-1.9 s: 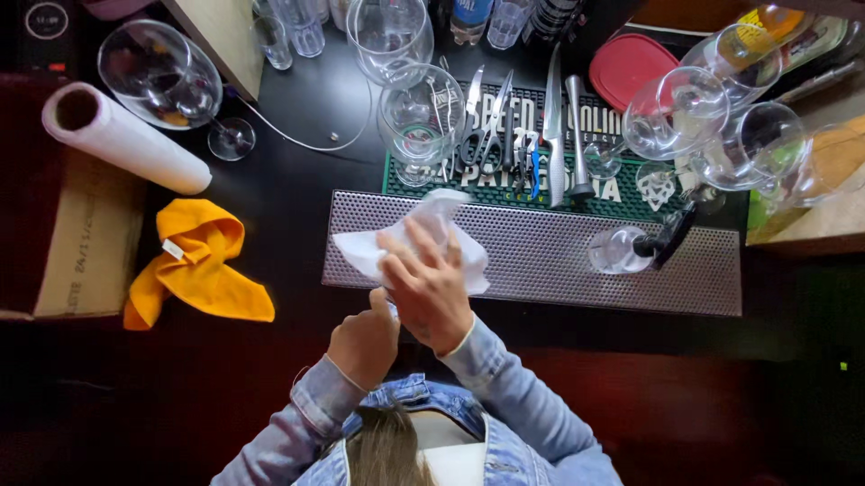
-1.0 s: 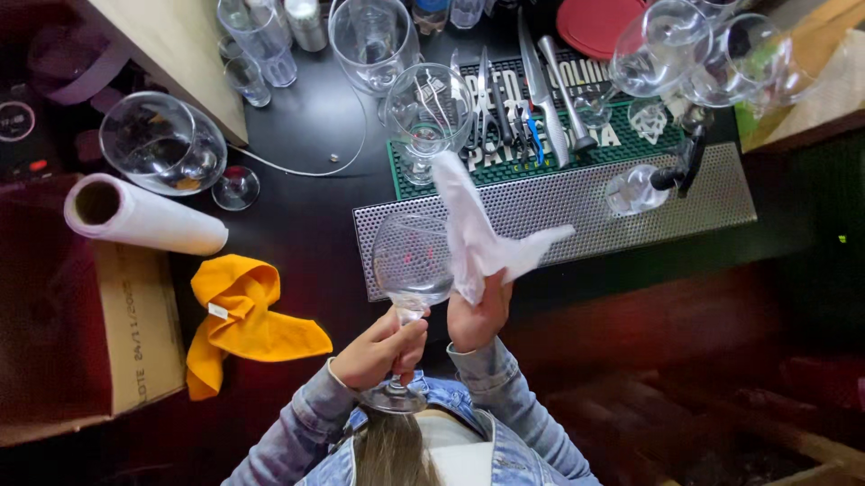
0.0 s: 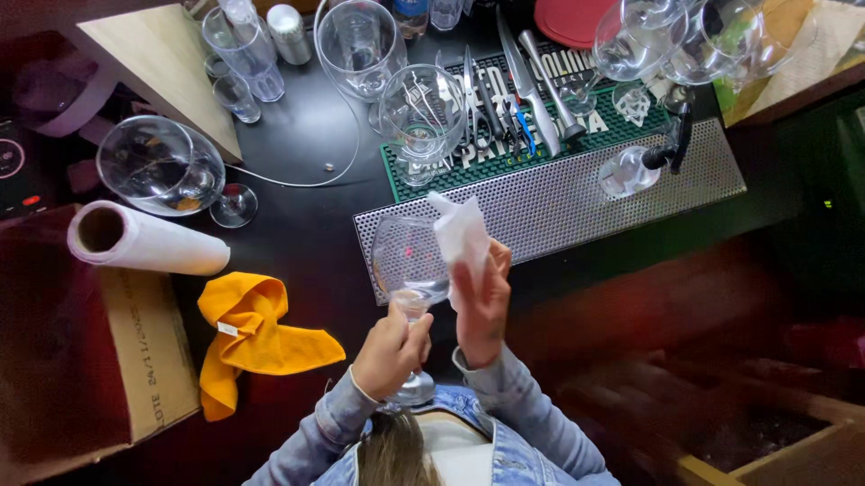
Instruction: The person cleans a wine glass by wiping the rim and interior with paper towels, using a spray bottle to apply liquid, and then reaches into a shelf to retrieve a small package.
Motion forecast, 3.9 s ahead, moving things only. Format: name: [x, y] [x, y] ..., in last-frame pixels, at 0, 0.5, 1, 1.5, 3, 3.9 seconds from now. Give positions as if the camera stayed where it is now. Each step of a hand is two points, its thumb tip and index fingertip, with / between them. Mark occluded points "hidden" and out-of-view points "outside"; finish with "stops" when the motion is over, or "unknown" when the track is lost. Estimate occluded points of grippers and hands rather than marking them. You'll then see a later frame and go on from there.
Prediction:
clear stemmed wine glass: [411, 286] [423, 274] [380, 275] [368, 290] [403, 310] [386, 277]
white paper towel sheet: [461, 240] [382, 255] [342, 265] [367, 228] [383, 267] [377, 259]
left hand: [432, 317]/[419, 322] [415, 320]/[396, 294] [385, 324]/[382, 322] [388, 324]/[385, 330] [402, 352]/[389, 392] [403, 334]/[388, 305]
right hand: [474, 260]/[479, 247] [384, 267]/[378, 268] [332, 317]/[315, 293] [378, 236]/[364, 228] [376, 238]/[350, 234] [358, 270]/[344, 244]

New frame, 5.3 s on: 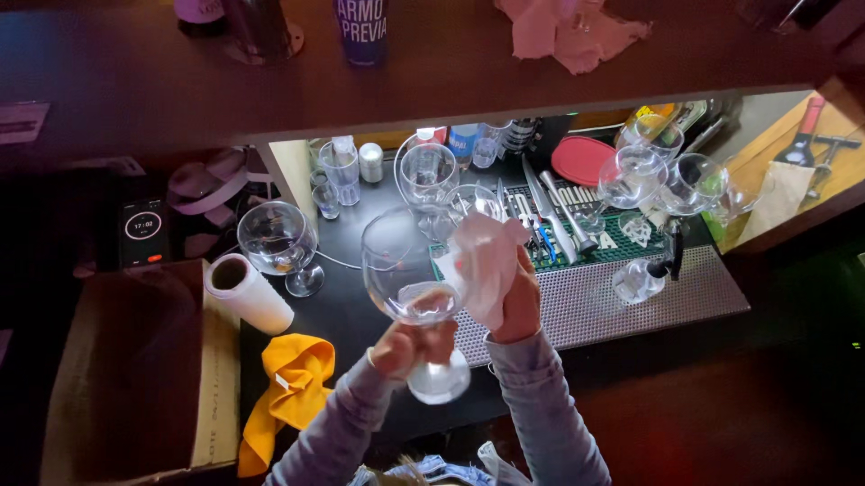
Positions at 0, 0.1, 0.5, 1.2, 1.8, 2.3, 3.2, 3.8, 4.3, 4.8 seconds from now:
clear stemmed wine glass: [418, 290] [419, 311] [451, 343] [497, 349] [539, 358] [545, 366] [557, 359] [543, 362] [543, 372] [547, 381]
white paper towel sheet: [484, 263] [483, 266] [484, 304] [503, 298] [552, 304] [559, 316] [573, 287] [565, 287] [554, 325] [554, 329]
left hand: [443, 350]/[458, 315] [361, 319]/[449, 327] [410, 335]/[473, 363] [484, 355]/[488, 398] [553, 386]/[531, 403] [551, 390]/[577, 413] [559, 366]/[565, 405] [567, 378]/[560, 378] [522, 399]/[520, 407] [534, 399]/[519, 377]
right hand: [509, 246]/[497, 234] [500, 246]/[493, 234] [497, 281]/[477, 271] [512, 329]/[489, 313] [578, 331]/[547, 316] [587, 358]/[555, 333] [583, 307]/[556, 308] [570, 312]/[550, 307] [537, 353]/[523, 327] [550, 348]/[545, 347]

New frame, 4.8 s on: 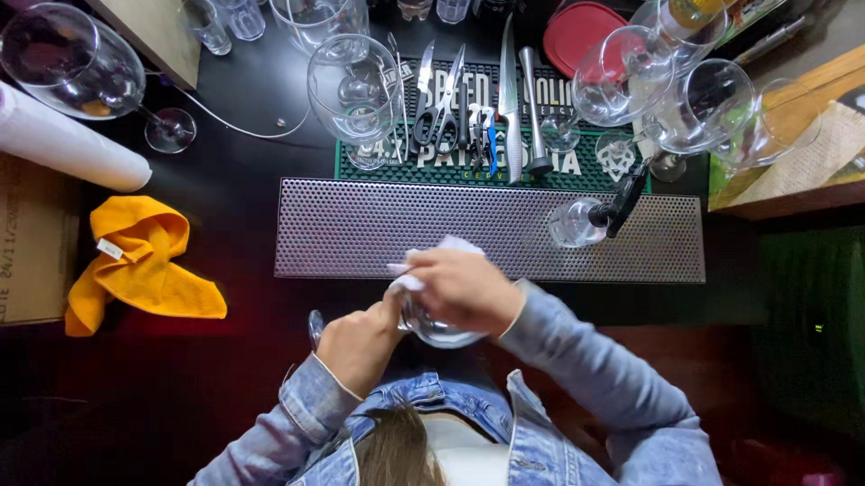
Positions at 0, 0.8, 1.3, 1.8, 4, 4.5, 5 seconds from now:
clear stemmed wine glass: [422, 315] [420, 272] [412, 295] [424, 281] [340, 269] [231, 228] [172, 220]
white paper towel sheet: [432, 265] [479, 273] [453, 270] [469, 256] [373, 229] [287, 222] [154, 199]
left hand: [399, 330]/[391, 304] [419, 297]/[404, 283] [430, 326]/[405, 364] [434, 326]/[433, 299] [383, 301]/[349, 275] [288, 260]/[264, 242] [252, 264]/[227, 234]
right hand: [418, 285]/[416, 282] [499, 293]/[493, 249] [450, 236]/[438, 252] [485, 211]/[484, 259] [373, 218]/[383, 192] [296, 193]/[255, 213] [150, 181]/[166, 208]

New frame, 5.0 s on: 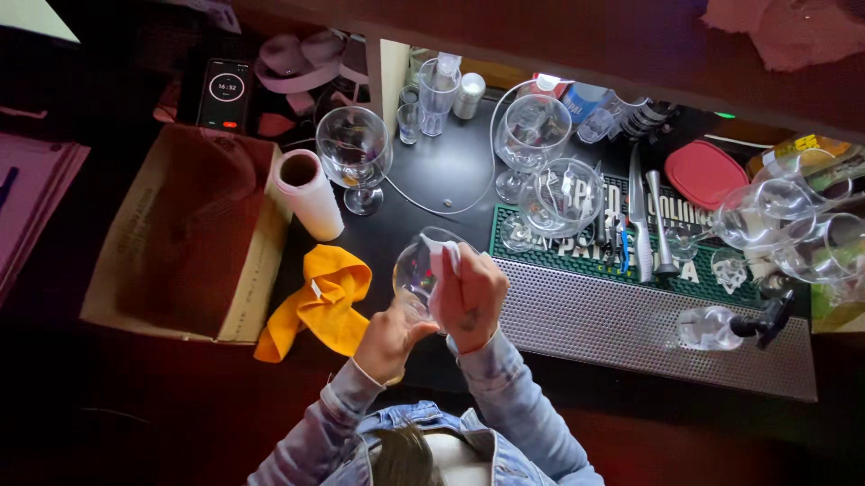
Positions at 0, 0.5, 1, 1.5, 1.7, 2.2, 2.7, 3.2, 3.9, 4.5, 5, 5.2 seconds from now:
clear stemmed wine glass: [420, 281] [412, 316] [419, 251] [430, 200] [433, 184] [441, 139] [445, 128] stops
white paper towel sheet: [442, 267] [469, 294] [448, 316] [455, 254] [448, 248] [455, 211] [447, 222] [394, 238] [372, 250] [422, 275] [417, 294] [424, 285]
left hand: [439, 322]/[403, 290] [390, 338]/[403, 365] [430, 282]/[429, 255] [438, 209]/[434, 198] [442, 194]/[436, 185] [448, 155]/[444, 144] [427, 202]/[410, 170] [399, 285]/[403, 281] [378, 335]/[373, 307] [328, 331]/[330, 333] stops
right hand: [447, 254]/[445, 274] [480, 274]/[469, 296] [442, 291]/[433, 267] [454, 238]/[468, 236] [455, 235]/[466, 238] [454, 202]/[469, 205] [434, 228]/[433, 220] [406, 244]/[403, 243] [362, 245]/[388, 255] [415, 305]/[409, 281] [371, 308]/[407, 272] [392, 293]/[422, 266]

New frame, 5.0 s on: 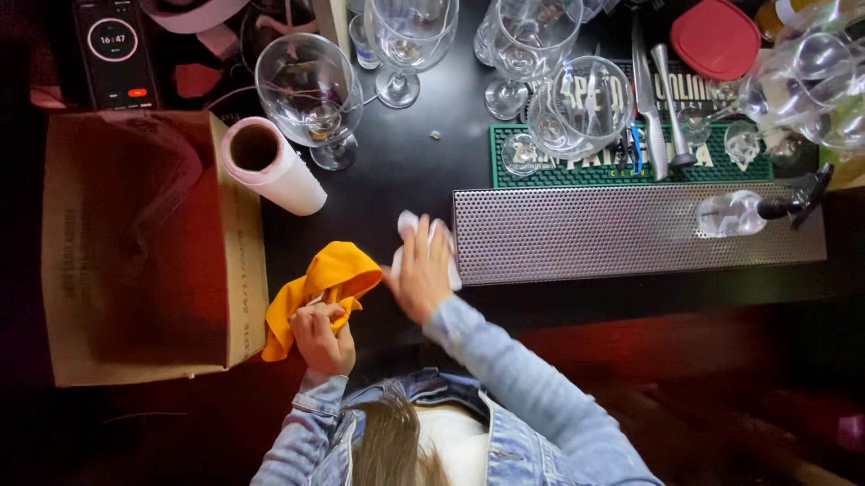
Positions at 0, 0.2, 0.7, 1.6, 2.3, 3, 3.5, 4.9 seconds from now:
white paper towel sheet: [422, 248] [428, 238] [409, 248] [537, 299] [646, 301] [652, 317] [641, 279] hidden
orange cloth: [324, 293] [325, 295] [323, 294] [379, 253] [384, 265] stops
left hand: [337, 307]/[341, 313] [338, 311]/[341, 313] [336, 312]/[336, 310] [383, 265]/[374, 259] [506, 298]/[498, 275] [647, 367]/[657, 285] [673, 311]/[653, 222] [732, 299]/[689, 331]
right hand: [376, 275]/[406, 228] [394, 253]/[421, 218] [382, 263]/[399, 231] [508, 297]/[507, 289] [606, 294]/[625, 286] [668, 297]/[673, 286] [651, 306]/[606, 266] [844, 390]/[818, 380]

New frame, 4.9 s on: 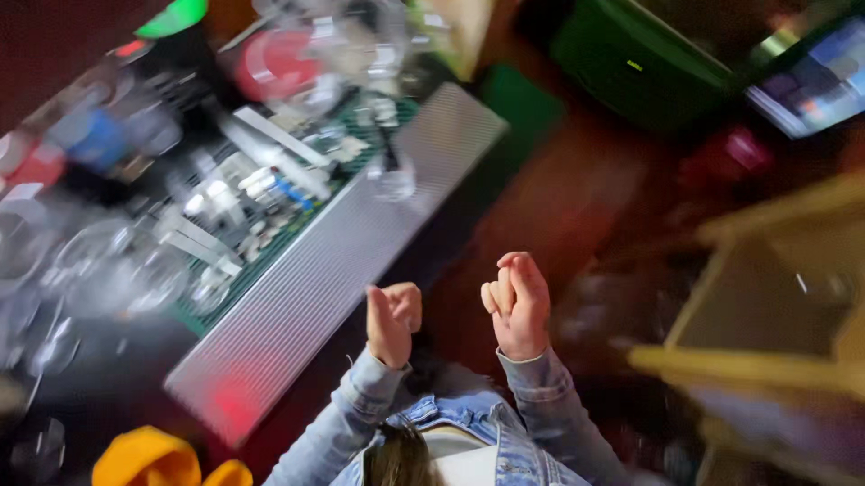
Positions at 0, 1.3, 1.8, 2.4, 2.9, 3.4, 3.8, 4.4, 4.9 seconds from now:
white paper towel sheet: hidden hidden hidden hidden hidden [293, 438] [327, 426] [285, 419] hidden
small black and blue gum pack: hidden outside outside [668, 479] [419, 353] [345, 361] [284, 416] [247, 396] [228, 431]
right hand: [520, 261]/[500, 271] outside outside outside [462, 347]/[449, 329] [372, 334]/[362, 333] [320, 408]/[318, 398] [263, 435]/[254, 425] [201, 447]/[184, 455]

